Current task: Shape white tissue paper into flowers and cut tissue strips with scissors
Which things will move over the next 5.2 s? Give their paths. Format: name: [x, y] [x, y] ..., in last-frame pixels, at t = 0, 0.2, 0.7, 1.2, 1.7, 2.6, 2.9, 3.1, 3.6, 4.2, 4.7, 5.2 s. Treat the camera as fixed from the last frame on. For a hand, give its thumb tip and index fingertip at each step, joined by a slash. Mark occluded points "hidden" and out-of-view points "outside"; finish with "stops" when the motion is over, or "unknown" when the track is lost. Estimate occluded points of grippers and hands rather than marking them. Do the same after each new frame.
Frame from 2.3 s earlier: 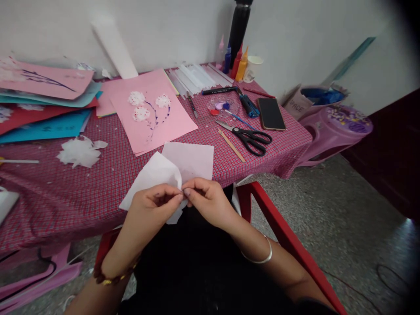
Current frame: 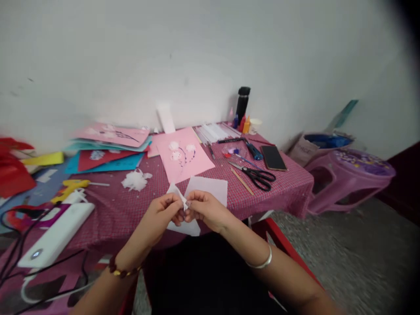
white tissue paper sheet: [180, 213] [164, 196] [175, 163] [180, 167] [178, 166] [178, 168] [178, 169] [178, 169] [178, 169] [181, 172] stops
left hand: [185, 202]/[182, 212] [167, 172]/[164, 184] [180, 171]/[175, 177] [186, 174]/[184, 181] [183, 177]/[181, 181] [186, 176]/[185, 182] [185, 177]/[183, 182] [184, 176]/[182, 182] [179, 178]/[180, 181] [179, 175]/[185, 172] [181, 176]/[186, 179] [183, 174]/[185, 178]
right hand: [185, 206]/[188, 204] [165, 182]/[170, 181] [178, 173]/[178, 175] [188, 177]/[188, 175] [185, 179]/[185, 176] [185, 178]/[186, 178] [185, 180]/[188, 179] [187, 180]/[187, 179] [188, 178]/[188, 177] [189, 178]/[188, 175] [191, 179]/[190, 176] [195, 179]/[186, 175]

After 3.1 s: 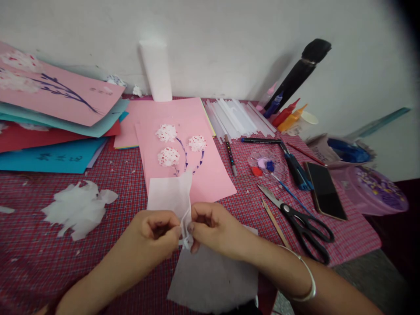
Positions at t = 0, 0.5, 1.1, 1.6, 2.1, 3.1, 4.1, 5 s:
white tissue paper sheet: [170, 202] [170, 201] [176, 219] [174, 216] [173, 219] [174, 236] [173, 234] [162, 235]
left hand: [182, 231]/[176, 247] [170, 232]/[172, 244] [170, 230]/[187, 232] [174, 230]/[185, 240] [179, 221]/[182, 228] unknown
right hand: [185, 231]/[188, 233] [188, 224]/[190, 227] [191, 225]/[191, 226] [193, 221]/[192, 222] [204, 234]/[186, 224] [200, 227]/[195, 229] [201, 228]/[193, 231] [186, 238]/[187, 237]

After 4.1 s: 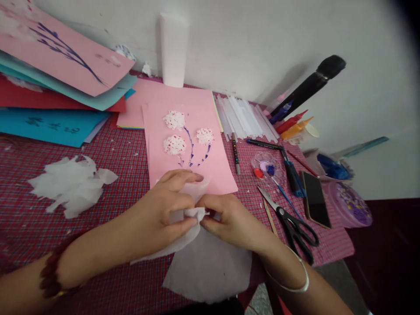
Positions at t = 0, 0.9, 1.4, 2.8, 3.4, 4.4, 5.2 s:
white tissue paper sheet: [176, 222] [168, 222] [129, 227] [142, 249] [132, 258] [129, 244] [135, 235]
left hand: [191, 215]/[192, 223] [181, 238]/[190, 196] unknown
right hand: [204, 220]/[196, 222] [194, 228]/[193, 227] [193, 242]/[198, 242] [209, 247]/[187, 248] [184, 259]/[190, 275] [199, 261]/[162, 277] [187, 240]/[172, 252]

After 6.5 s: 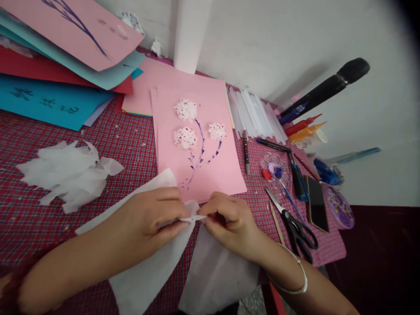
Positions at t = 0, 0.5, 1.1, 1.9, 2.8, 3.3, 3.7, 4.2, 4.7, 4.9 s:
white tissue paper sheet: [141, 241] [148, 218] [151, 233] [146, 259] [146, 260] [146, 259] [149, 238] stops
right hand: [207, 216]/[199, 220] [205, 228]/[186, 224] [196, 227]/[191, 232] [197, 227]/[194, 232] [200, 229]/[193, 233] stops

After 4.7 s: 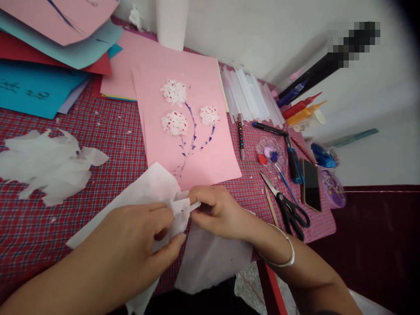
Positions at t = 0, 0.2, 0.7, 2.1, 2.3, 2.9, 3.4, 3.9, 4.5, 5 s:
white tissue paper sheet: [138, 227] [137, 227] [138, 231] [156, 240] [159, 237] [165, 223] stops
left hand: [176, 231]/[156, 247] [175, 231]/[158, 249] [169, 235]/[153, 253] [170, 238]/[151, 252] [170, 231]/[164, 240] [181, 200]/[180, 207] [183, 194]/[169, 211] [188, 196]/[174, 213] [189, 190]/[176, 210] [193, 192]/[180, 212]
right hand: [193, 213]/[184, 217] [193, 214]/[184, 217] [190, 214]/[180, 215] [183, 235]/[190, 238] [186, 232]/[191, 234] [195, 201]/[192, 207] [188, 201]/[192, 208] [191, 198]/[195, 199] [188, 200]/[192, 201] [186, 203]/[194, 199]

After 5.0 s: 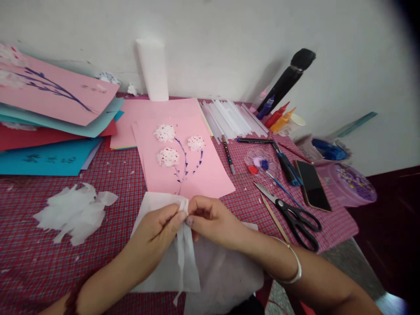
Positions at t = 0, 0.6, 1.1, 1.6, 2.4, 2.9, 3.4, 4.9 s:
white tissue paper sheet: [167, 247] [166, 251] [169, 247] [169, 260] [176, 257] [174, 260] [177, 255] [174, 259]
left hand: [187, 214]/[179, 234] [182, 211]/[181, 230] [186, 215]/[180, 231] [189, 218]/[188, 229] [190, 221]/[188, 238] [185, 216]/[186, 240] [180, 232]/[179, 241] [181, 234]/[188, 242]
right hand: [179, 225]/[188, 221] [185, 217]/[188, 216] [179, 228]/[191, 222] [185, 227]/[187, 227] [187, 213]/[192, 224] [188, 223]/[198, 230] [187, 221]/[198, 226] [197, 230]/[179, 219]

